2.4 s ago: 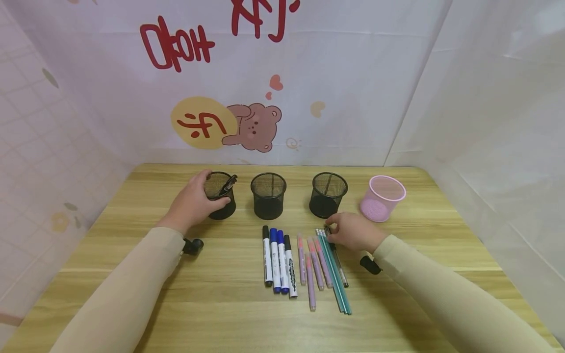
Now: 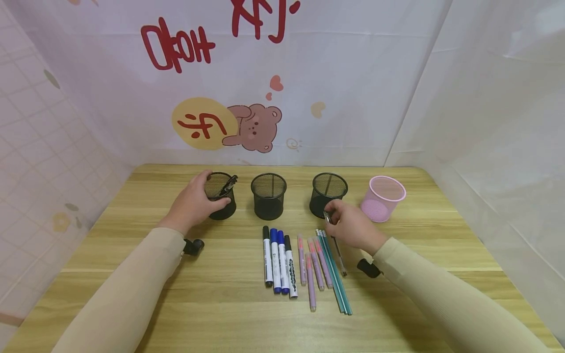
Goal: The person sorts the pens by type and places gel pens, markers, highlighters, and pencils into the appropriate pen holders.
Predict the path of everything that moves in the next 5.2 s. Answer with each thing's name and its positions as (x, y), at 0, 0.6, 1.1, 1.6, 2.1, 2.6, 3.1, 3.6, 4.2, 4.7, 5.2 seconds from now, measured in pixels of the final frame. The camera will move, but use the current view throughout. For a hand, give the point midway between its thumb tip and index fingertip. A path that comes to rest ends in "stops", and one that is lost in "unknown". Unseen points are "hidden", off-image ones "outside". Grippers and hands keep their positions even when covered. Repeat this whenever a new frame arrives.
black gel pen: (336, 245) (327, 238) (316, 231) (305, 225) (292, 218) (278, 208) (264, 202) (253, 183) (240, 176) (233, 182) (227, 188)
right hand: (328, 221) (323, 214) (315, 210) (307, 205) (297, 199) (284, 191) (274, 186) (264, 173) (251, 167) (245, 172) (240, 178)

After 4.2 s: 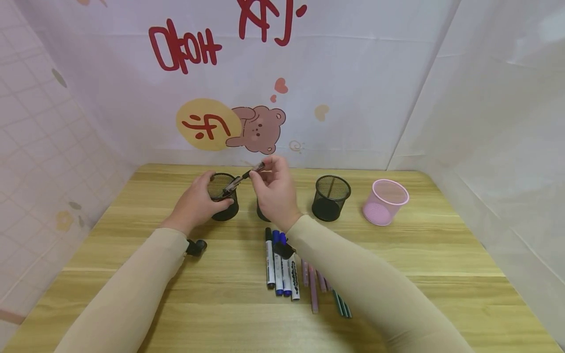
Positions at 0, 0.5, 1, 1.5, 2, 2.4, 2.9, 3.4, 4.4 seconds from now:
black gel pen: (244, 177) (237, 182) (231, 189) stops
right hand: (256, 168) (250, 173) (245, 179) (241, 182) (244, 183) (254, 179) (274, 176) (289, 175) (321, 185)

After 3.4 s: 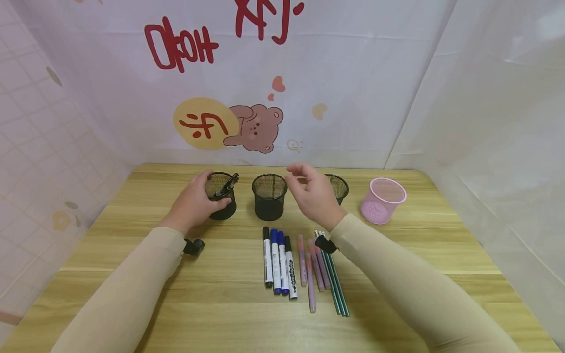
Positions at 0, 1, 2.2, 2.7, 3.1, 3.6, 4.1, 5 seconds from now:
teal pencil: (335, 274) (335, 274) (335, 274) (335, 274) (339, 273) (339, 274) (345, 276) (340, 258)
left hand: (220, 185) (221, 186) (286, 190) (281, 185) (275, 186) (275, 187) unknown
right hand: (286, 174) (318, 184) (327, 241) (326, 242) (327, 242) (328, 243) (328, 244) (328, 225)

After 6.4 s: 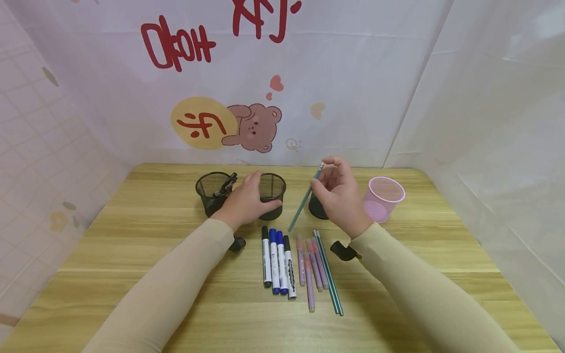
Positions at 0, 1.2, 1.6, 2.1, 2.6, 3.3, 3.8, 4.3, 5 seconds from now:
teal pencil: (306, 197) (291, 178) (284, 187) (280, 191) (276, 194) (281, 189) stops
right hand: (318, 172) (311, 160) (303, 169) (298, 177) (295, 184) (311, 217) (319, 240) (321, 243) (324, 242)

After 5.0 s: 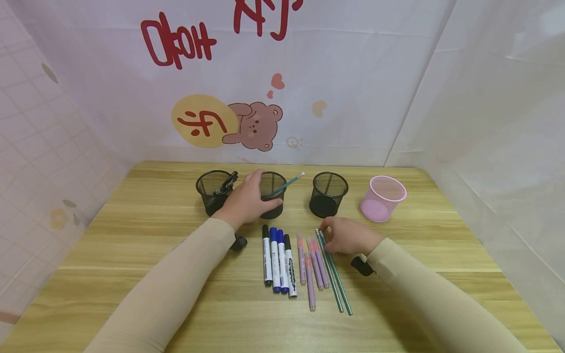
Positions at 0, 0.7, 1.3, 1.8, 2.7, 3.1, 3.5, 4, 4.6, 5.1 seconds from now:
teal pencil: (335, 273) (343, 272) (342, 267) (340, 262) (327, 244) (319, 224) (319, 191) (305, 169) (290, 183) (283, 184)
right hand: (325, 241) (326, 241) (325, 237) (324, 231) (321, 212) (324, 193) (340, 167) (331, 149) (310, 167) (310, 187)

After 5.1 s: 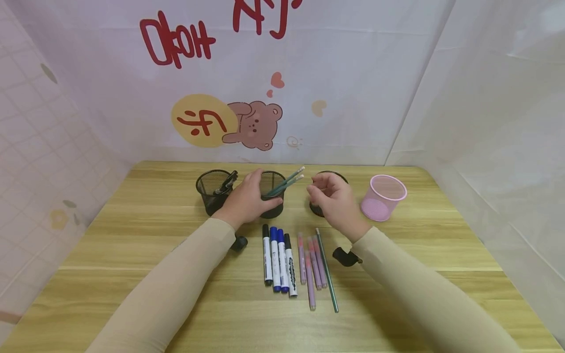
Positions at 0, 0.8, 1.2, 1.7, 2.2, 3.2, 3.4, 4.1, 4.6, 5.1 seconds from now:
teal pencil: (327, 270) (327, 270) (327, 269) (327, 269) (329, 270) (330, 272) (331, 273) (329, 271) (327, 264) (322, 246)
right hand: (310, 186) (321, 242) (320, 243) (319, 243) (320, 244) (319, 246) (319, 245) (319, 241) (320, 233) (321, 216)

